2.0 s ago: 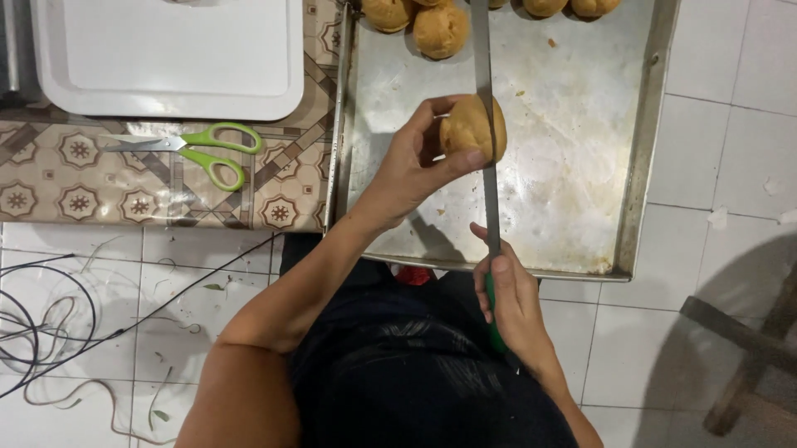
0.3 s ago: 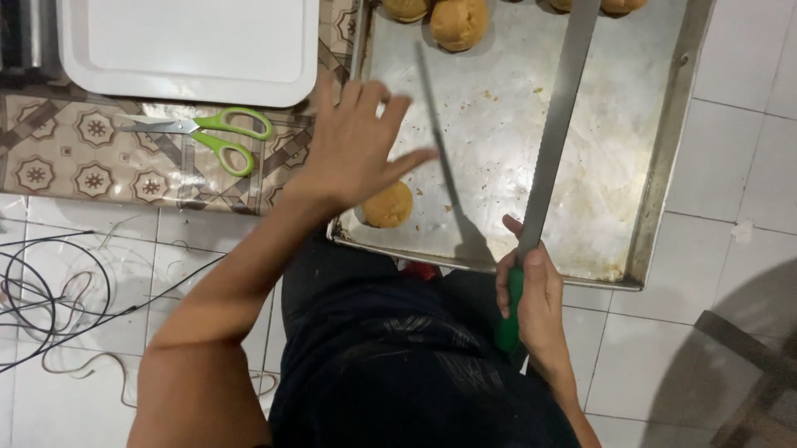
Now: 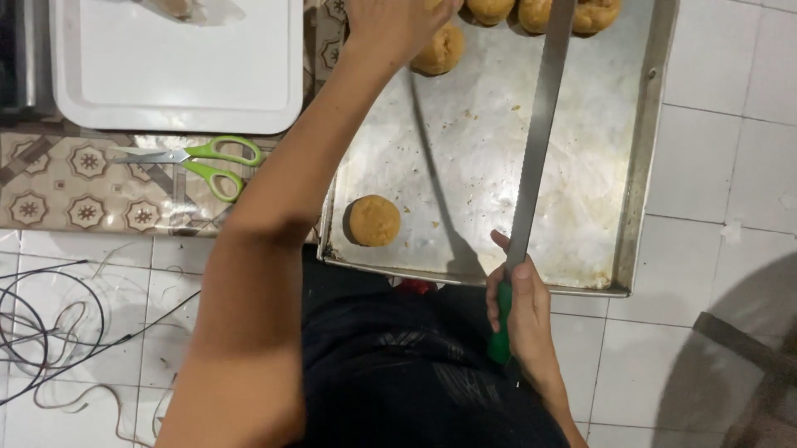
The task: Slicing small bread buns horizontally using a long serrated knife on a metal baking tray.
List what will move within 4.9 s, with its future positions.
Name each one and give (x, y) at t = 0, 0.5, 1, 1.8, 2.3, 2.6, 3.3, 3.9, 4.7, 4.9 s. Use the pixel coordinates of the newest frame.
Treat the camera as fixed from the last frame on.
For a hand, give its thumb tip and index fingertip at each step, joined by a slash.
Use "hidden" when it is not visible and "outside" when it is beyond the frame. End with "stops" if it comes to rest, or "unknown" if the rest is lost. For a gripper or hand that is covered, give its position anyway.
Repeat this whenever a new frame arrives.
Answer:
long serrated knife with green handle: (534, 168) (530, 171) (486, 186) (458, 189) (573, 186) (583, 186) (587, 176) (556, 180) (477, 176) (470, 173)
small golden bun: hidden (455, 47) (445, 121) (440, 133) (450, 190) (430, 221) (416, 230) stops
small golden bun: (438, 47) (438, 47) (438, 47) (438, 47) (438, 47) (438, 47) (451, 43) (524, 98) (449, 119) (453, 106)
right hand: (521, 263)/(494, 233) (519, 266)/(489, 234) (493, 285)/(464, 252) (480, 279)/(455, 252) (562, 272)/(521, 240) (569, 269)/(526, 237) (559, 267)/(528, 236) (539, 277)/(504, 241) (492, 287)/(469, 251) (490, 287)/(469, 250)

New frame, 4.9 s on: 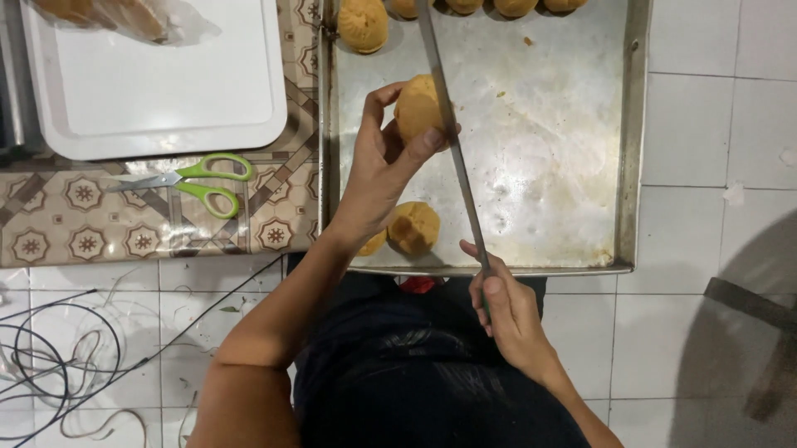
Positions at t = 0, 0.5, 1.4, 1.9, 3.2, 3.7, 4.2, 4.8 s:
long serrated knife with green handle: (460, 168) (446, 160) (435, 174) (581, 171) (497, 158) (491, 171) (485, 171) (492, 177)
small golden bun: (423, 112) (443, 120) (442, 115) (496, 206) (468, 227) stops
small golden bun: (362, 25) (362, 25) (362, 25) (362, 25) (440, 109) (456, 123) (463, 127) (483, 143)
left hand: (436, 134)/(415, 91) (433, 136)/(430, 109) (415, 115)/(414, 108) (502, 234)/(480, 184) (445, 118)/(437, 82) (469, 138)/(435, 98) (473, 140)/(445, 103) (486, 149)/(472, 122)
right hand: (490, 280)/(467, 244) (480, 263)/(457, 228) (492, 273)/(468, 243) (574, 252)/(534, 222) (511, 255)/(475, 228) (514, 272)/(480, 241) (514, 273)/(481, 246) (520, 264)/(482, 246)

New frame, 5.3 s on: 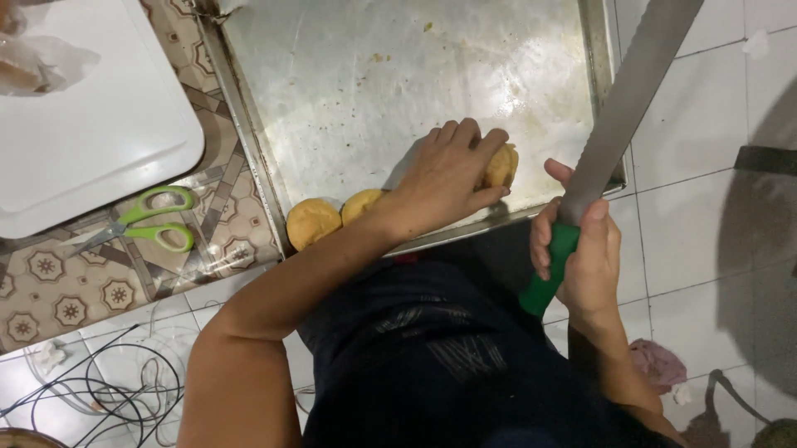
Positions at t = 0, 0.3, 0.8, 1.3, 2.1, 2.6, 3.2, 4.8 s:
long serrated knife with green handle: (614, 131) (587, 106) (599, 54) (575, 63) (444, 130) (423, 135) (412, 128) (579, 48)
small golden bun: (497, 167) (478, 190) (469, 196) stops
small golden bun: hidden hidden hidden hidden (386, 87) (374, 92) (385, 85) (524, 175)
left hand: (502, 193)/(502, 142) (496, 213)/(476, 170) unknown
right hand: (609, 198)/(547, 161) (584, 190)/(527, 159) (572, 174)/(531, 147) (556, 186)/(514, 157) (491, 244)/(453, 213) (481, 241)/(447, 212) (483, 244)/(447, 208) (556, 184)/(517, 155)

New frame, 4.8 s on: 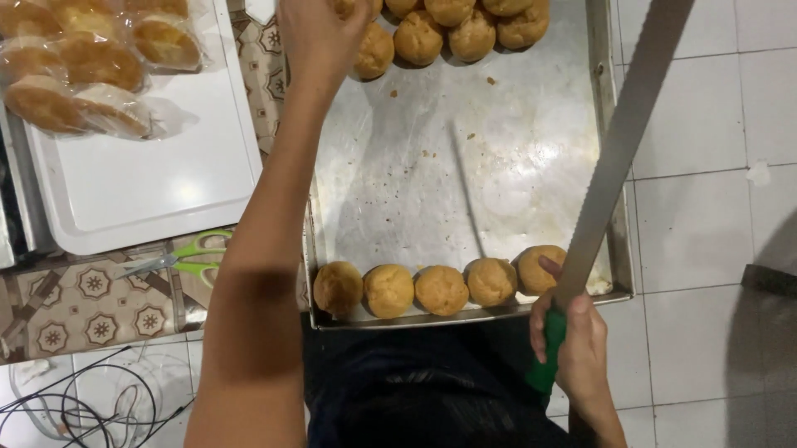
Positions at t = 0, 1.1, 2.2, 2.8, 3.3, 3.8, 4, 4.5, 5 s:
long serrated knife with green handle: (604, 187) (476, 217) (578, 237) (662, 219) (653, 194) (634, 195) (593, 194) (494, 221) (455, 225)
small golden bun: hidden (442, 196) (496, 203) (587, 224) (576, 231) stops
small golden bun: hidden hidden hidden hidden hidden (525, 25) (487, 92) (411, 193) (388, 214)
right hand: (578, 296)/(543, 259) (508, 338)/(475, 303) (565, 334)/(529, 290) (619, 325)/(579, 278) (613, 304)/(574, 265) (602, 304)/(563, 267) (575, 311)/(534, 274) (504, 332)/(474, 298) (487, 352)/(457, 309)

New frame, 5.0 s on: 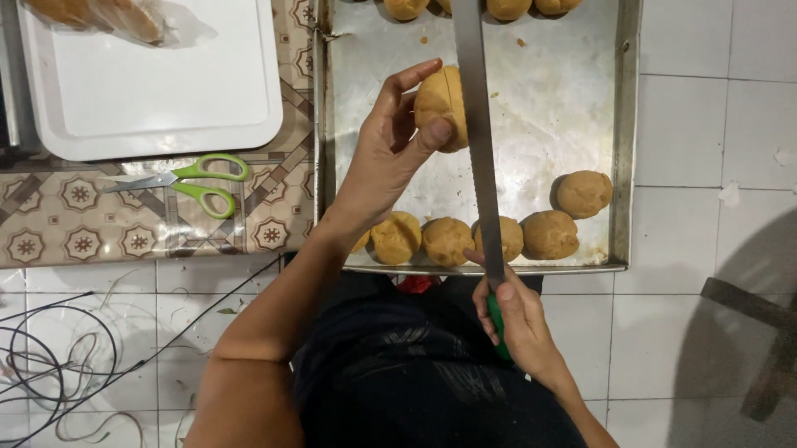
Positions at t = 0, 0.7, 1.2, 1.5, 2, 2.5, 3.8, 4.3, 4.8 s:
long serrated knife with green handle: (482, 162) (472, 162) (464, 163) (461, 163) (449, 162) (499, 161) (627, 159) (547, 154) (484, 154)
small golden bun: (443, 108) (427, 106) (416, 104) (411, 101) (415, 105) (455, 119) (566, 190) stops
small golden bun: hidden hidden hidden hidden hidden hidden hidden (496, 38) (434, 75)
left hand: (444, 123)/(438, 68) (443, 128)/(419, 72) (438, 130)/(408, 71) (429, 127)/(393, 66) (426, 131)/(399, 72) (467, 138)/(441, 93) outside (513, 78)/outside (452, 121)/(423, 44)
right hand: (502, 284)/(469, 250) (499, 281)/(468, 252) (495, 283)/(465, 254) (493, 281)/(462, 254) (482, 269)/(452, 241) (511, 265)/(478, 237) (592, 260)/(554, 230) (543, 259)/(506, 228) (501, 277)/(468, 246)

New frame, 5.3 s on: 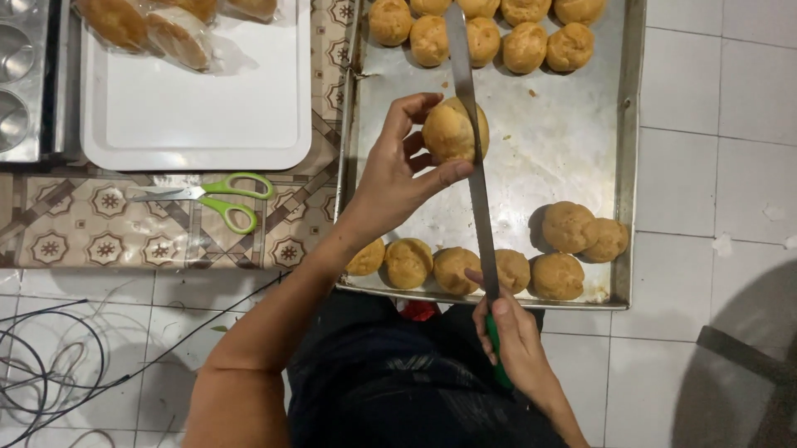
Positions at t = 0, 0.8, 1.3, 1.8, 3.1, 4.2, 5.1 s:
long serrated knife with green handle: (479, 199) (517, 196) (663, 220) (654, 199) (488, 199) (457, 202) (594, 196)
small golden bun: (456, 132) (462, 142) (532, 220) stops
small golden bun: (479, 41) (479, 41) (486, 41) (492, 41) (449, 145) (446, 152) (490, 226)
left hand: (469, 168)/(444, 104) (481, 176)/(456, 125) (542, 243)/(530, 207) (496, 51)/(476, 24) (465, 179)/(441, 114) (451, 172)/(436, 129) (435, 48)/(443, 33)
right hand: (500, 299)/(470, 271) (525, 297)/(495, 269) (623, 300)/(584, 264) (614, 293)/(577, 261) (499, 311)/(468, 279) (486, 300)/(465, 269) (566, 296)/(533, 263)

